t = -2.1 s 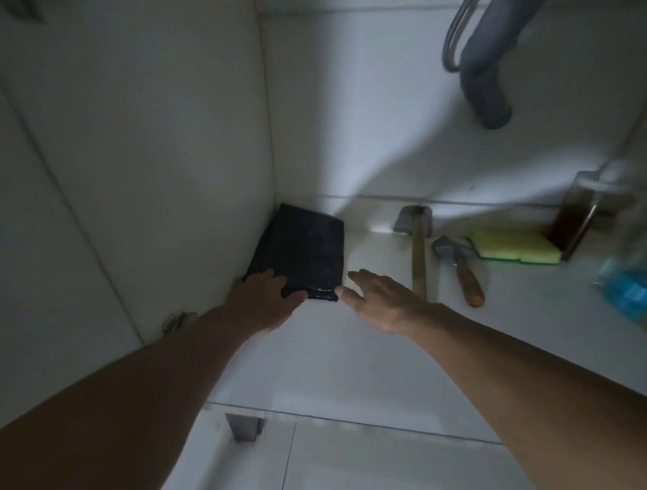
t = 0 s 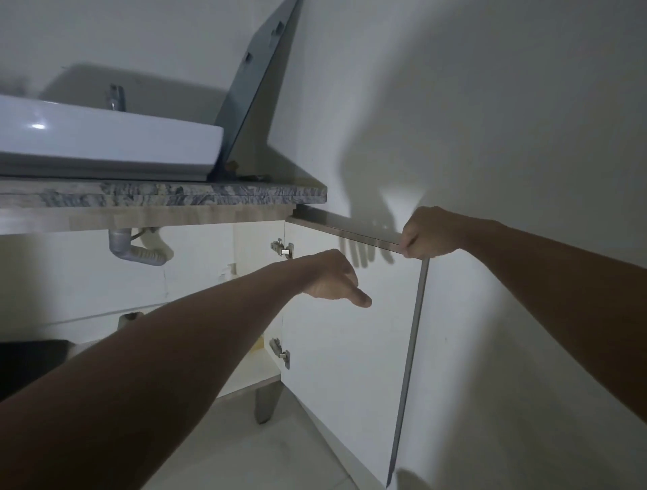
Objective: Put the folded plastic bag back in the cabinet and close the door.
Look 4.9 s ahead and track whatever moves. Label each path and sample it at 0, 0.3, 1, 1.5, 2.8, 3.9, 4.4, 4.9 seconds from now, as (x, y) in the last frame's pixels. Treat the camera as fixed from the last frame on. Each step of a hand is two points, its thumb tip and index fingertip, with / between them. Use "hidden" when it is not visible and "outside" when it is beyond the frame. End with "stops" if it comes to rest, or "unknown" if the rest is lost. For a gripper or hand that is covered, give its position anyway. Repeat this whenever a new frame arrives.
light wood cabinet door: (349, 338) (337, 344) (233, 335) (227, 313) (232, 312) stops
left hand: (373, 302)/(349, 294) (352, 307)/(339, 291) (132, 242)/(153, 241) (112, 286)/(114, 229) outside outside (63, 321)/(62, 251) (92, 302)/(80, 239)
right hand: (407, 254)/(410, 257) (397, 254)/(383, 253) (213, 264)/(193, 231) (198, 253)/(173, 216) outside outside (88, 235)/(110, 237) (156, 257)/(145, 226)

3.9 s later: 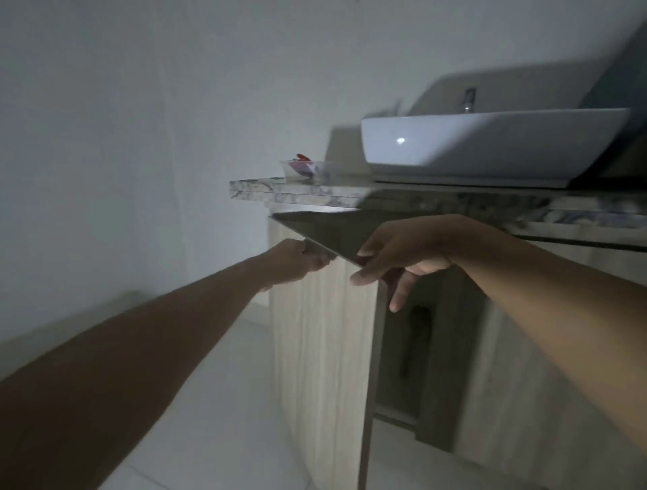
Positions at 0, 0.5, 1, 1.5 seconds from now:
light wood cabinet door: (318, 349) (351, 331) (357, 321) (355, 321)
left hand: (328, 258)/(331, 254) (397, 317)/(410, 256) (416, 305)/(420, 245) (408, 310)/(419, 247)
right hand: (357, 284)/(357, 286) (434, 246)/(449, 251) (485, 279)/(481, 242) (494, 279)/(483, 247)

